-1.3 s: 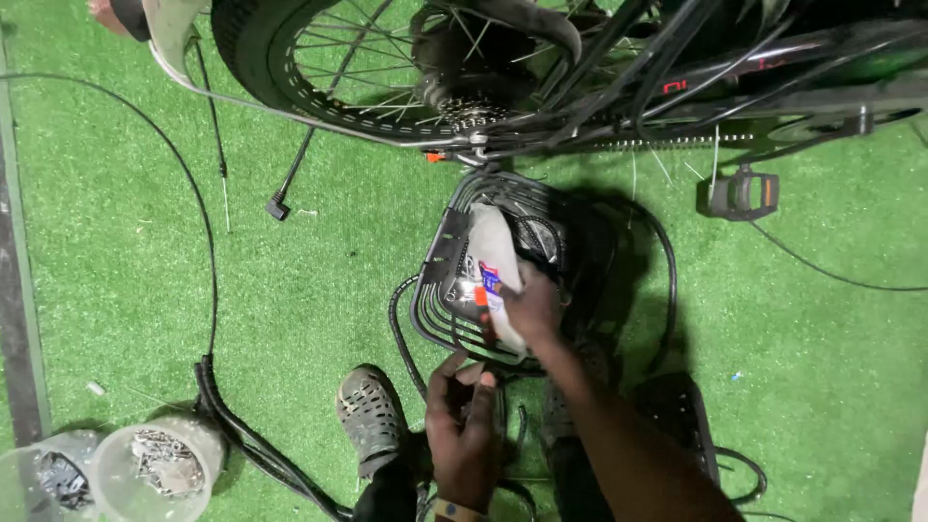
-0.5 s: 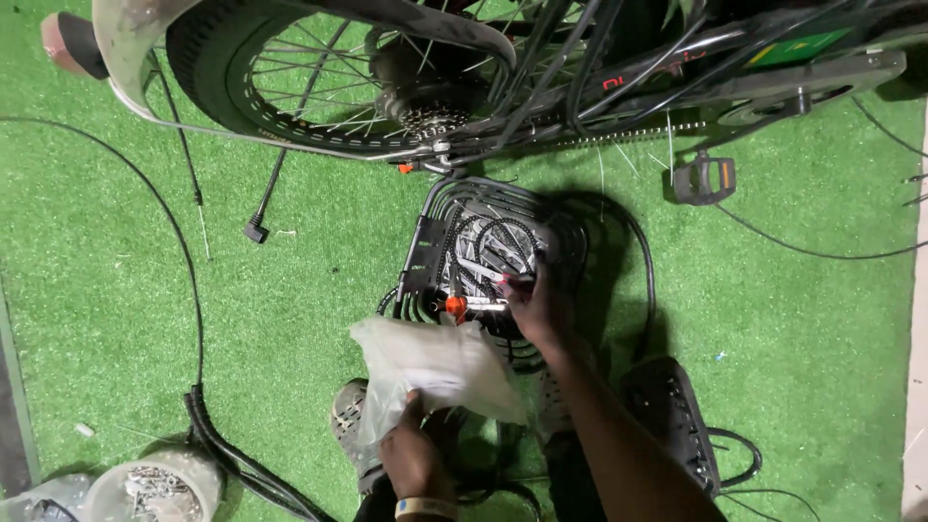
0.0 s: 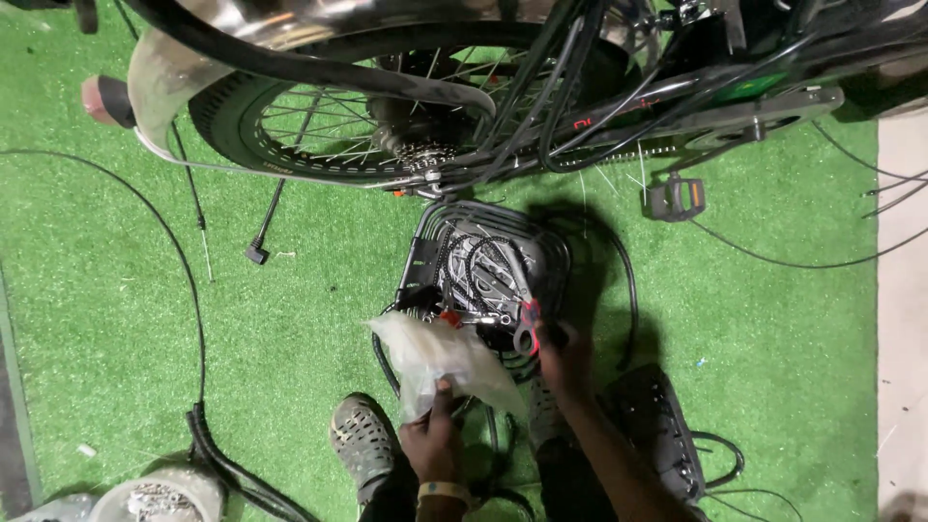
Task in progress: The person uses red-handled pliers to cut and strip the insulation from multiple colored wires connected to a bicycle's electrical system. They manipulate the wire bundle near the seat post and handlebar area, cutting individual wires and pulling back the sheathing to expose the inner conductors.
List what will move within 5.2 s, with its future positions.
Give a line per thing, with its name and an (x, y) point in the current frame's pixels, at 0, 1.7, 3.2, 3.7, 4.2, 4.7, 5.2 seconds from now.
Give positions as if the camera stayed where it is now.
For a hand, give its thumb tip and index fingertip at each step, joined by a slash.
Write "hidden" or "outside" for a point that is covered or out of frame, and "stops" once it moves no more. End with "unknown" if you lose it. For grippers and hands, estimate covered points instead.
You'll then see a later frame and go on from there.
translucent plastic bag: (439, 362) (441, 317) (474, 333) stops
red-handled scissors: (528, 307) hidden (779, 233) (843, 84) outside hidden outside
left hand: (444, 382)/(445, 387) (508, 315)/(499, 299) (833, 130)/(807, 135) unknown

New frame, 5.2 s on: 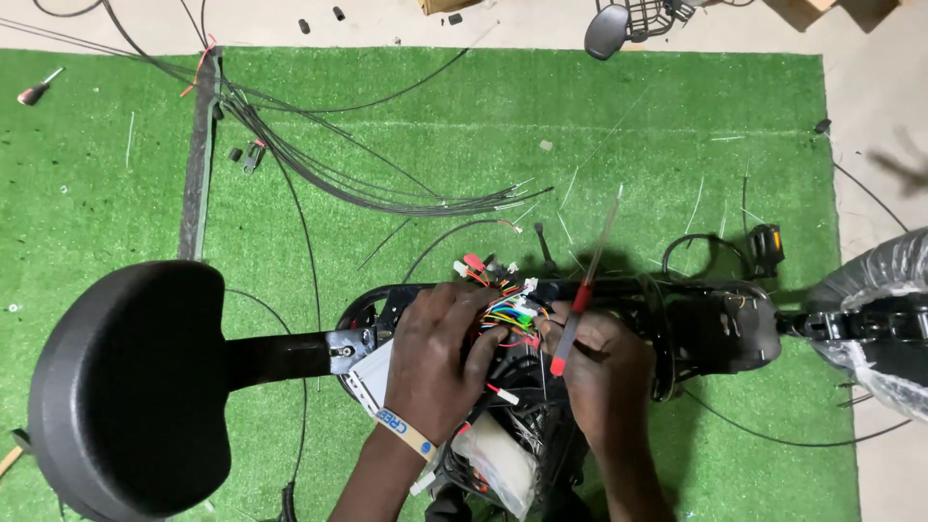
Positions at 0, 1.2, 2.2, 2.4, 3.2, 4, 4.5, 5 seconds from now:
red-handled scissors: (583, 297) (590, 324) (596, 313) (598, 312) (604, 308) (584, 306) (570, 331) (589, 345)
silver controller box: (373, 378) (383, 366) (389, 358) (388, 358) (363, 367) (358, 362) (360, 370) (364, 372)
bundle of colored wires with connectors: (509, 309) (528, 339) (532, 340) (532, 341) (512, 319) (502, 315) (497, 313) (510, 314)
left hand: (501, 328)/(498, 295) (514, 336)/(525, 332) (528, 327)/(532, 329) (518, 329)/(532, 326) (485, 303)/(489, 306) (476, 298)/(481, 292) (444, 300)/(445, 238) (494, 271)/(470, 238)
right hand: (541, 327)/(550, 311) (566, 344)/(557, 328) (551, 342)/(557, 321) (553, 341)/(558, 322) (563, 337)/(569, 321) (547, 330)/(547, 310) (545, 356)/(543, 329) (547, 364)/(562, 341)

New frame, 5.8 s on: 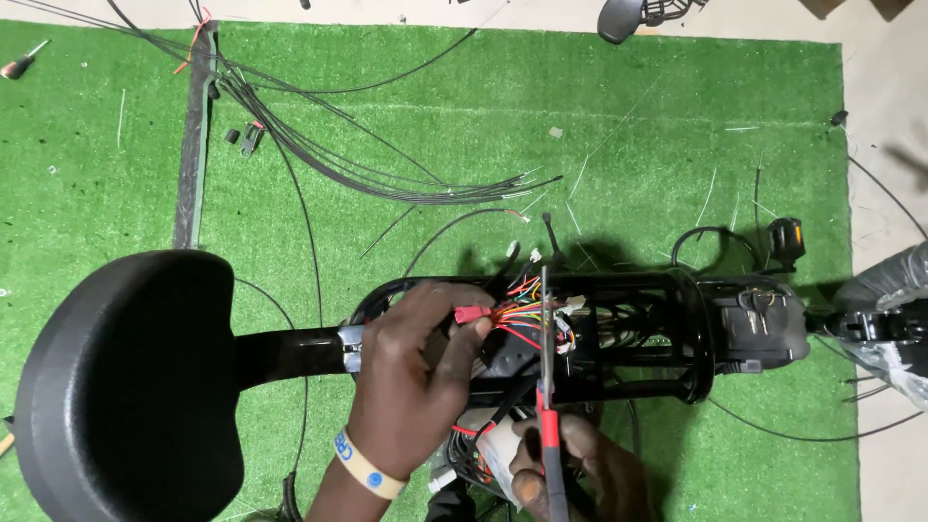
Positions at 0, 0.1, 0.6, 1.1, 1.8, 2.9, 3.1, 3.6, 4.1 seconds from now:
red-handled scissors: (548, 399) (535, 414) (526, 452) (526, 433) (535, 420) (529, 394) (527, 393) (518, 399) (600, 398)
silver controller box: (426, 370) (431, 370) (459, 369) (453, 368) (457, 365) (456, 357) (454, 360) (461, 361) (464, 361)
bundle of colored wires with connectors: (519, 310) (516, 314) (515, 312) (518, 311) (523, 312) (544, 312) (544, 312) (538, 309) (531, 309)
left hand: (480, 326)/(490, 308) (466, 337)/(483, 314) (456, 350)/(446, 345) (452, 330)/(446, 320) (470, 315)/(476, 306) (477, 335)/(493, 329) (477, 336)/(491, 334) (462, 326)/(470, 325) (467, 323)/(466, 318)
right hand: (534, 460)/(515, 436) (542, 442)/(508, 449) (519, 497)/(504, 500) (542, 485)/(516, 500) (545, 481)/(515, 480) (522, 454)/(519, 471) (521, 447)/(525, 475) (524, 451)/(519, 469) (577, 447)/(570, 430)

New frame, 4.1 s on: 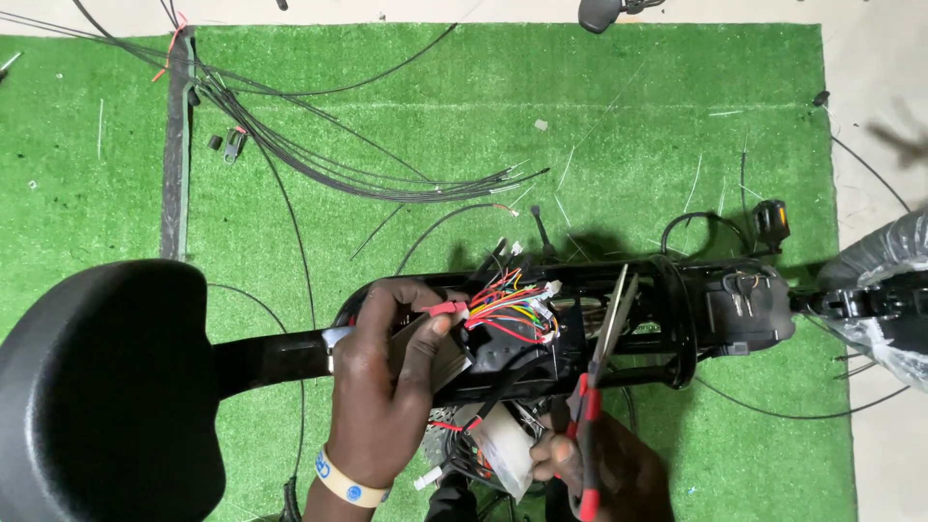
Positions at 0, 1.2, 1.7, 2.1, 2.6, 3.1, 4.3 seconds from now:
red-handled scissors: (590, 389) (663, 422) (658, 432) (655, 420) (695, 405) (706, 407) (710, 406)
silver controller box: (438, 360) hidden (457, 367) (405, 367) (388, 383) (391, 377) (370, 382)
bundle of colored wires with connectors: (506, 304) (520, 309) (506, 305) (519, 303) (535, 301) (532, 312) (516, 317)
left hand: (442, 322)/(441, 317) (477, 330)/(496, 331) (457, 307)/(461, 305) (578, 319)/(589, 266) (545, 330)/(535, 314) (520, 347)/(529, 272) (493, 323)/(481, 305)
right hand: (568, 438)/(562, 422) (595, 447)/(618, 415) (598, 461)/(616, 425) (602, 445)/(617, 413) (637, 433)/(643, 408) (651, 436)/(651, 409) (651, 420)/(651, 405)

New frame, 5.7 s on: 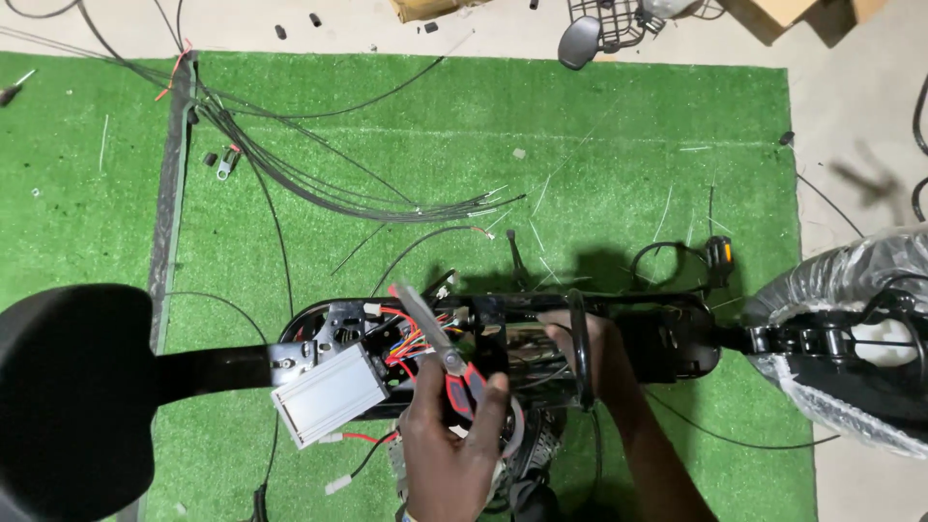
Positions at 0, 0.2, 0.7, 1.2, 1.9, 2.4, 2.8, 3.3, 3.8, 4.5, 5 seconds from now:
red-handled scissors: (457, 370) (450, 386) (460, 384) (472, 395) (468, 394) (462, 397) (454, 422) (471, 437) (482, 435) (515, 419) (501, 414)
black cables with red connector: (536, 344) (531, 352) (539, 342) (568, 375) (536, 349) (555, 351) (535, 352) (499, 378) (499, 378) hidden hidden
left hand: (492, 379)/(474, 389) (492, 393)/(472, 389) (492, 393)/(473, 404) (505, 392)/(499, 416) (490, 390)/(492, 386) (484, 396)/(484, 381) (481, 421)/(483, 419) (471, 444)/(480, 452) (456, 449)/(461, 429) (351, 416)/(355, 417) (347, 345)/(346, 334)
right hand: (556, 331)/(544, 320) (512, 314)/(508, 306) (526, 334)/(542, 347) (594, 375)/(593, 348) (528, 339)/(518, 331) (549, 343)/(552, 348) (548, 339)/(544, 332) (523, 471)/(529, 473) (469, 476)/(474, 438) (503, 473)/(511, 437) (477, 472)/(498, 441)

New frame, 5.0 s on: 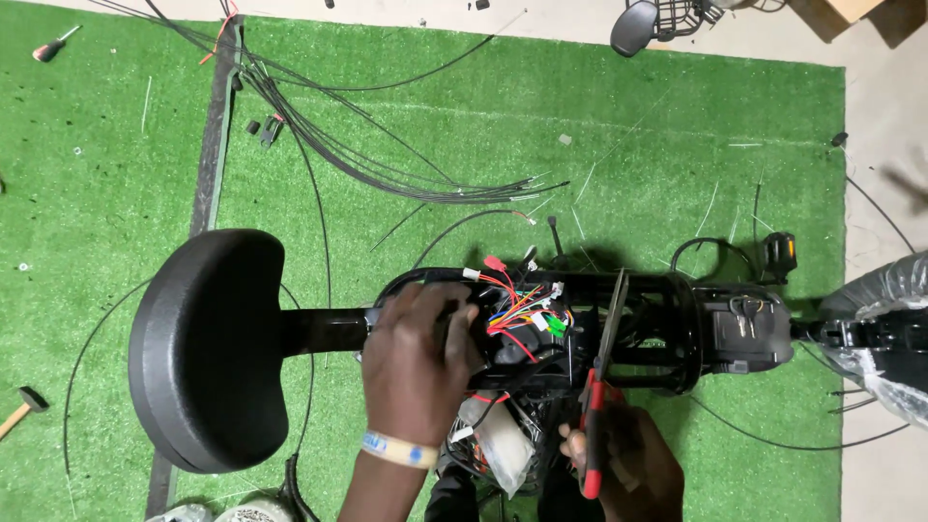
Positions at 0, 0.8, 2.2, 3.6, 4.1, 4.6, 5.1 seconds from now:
red-handled scissors: (596, 389) (587, 383) (565, 390) (556, 363) stops
silver controller box: (415, 351) (401, 361) stops
bundle of colored wires with connectors: (518, 307) (539, 303) (541, 320) (509, 319) stops
left hand: (470, 308)/(466, 298) (527, 290)/(506, 270) (526, 317)/(543, 317) (523, 321)/(535, 321) stops
right hand: (577, 443)/(590, 415) (568, 437)/(583, 405) (539, 457)/(572, 420) (546, 421)/(573, 404) (545, 422)/(571, 400) stops

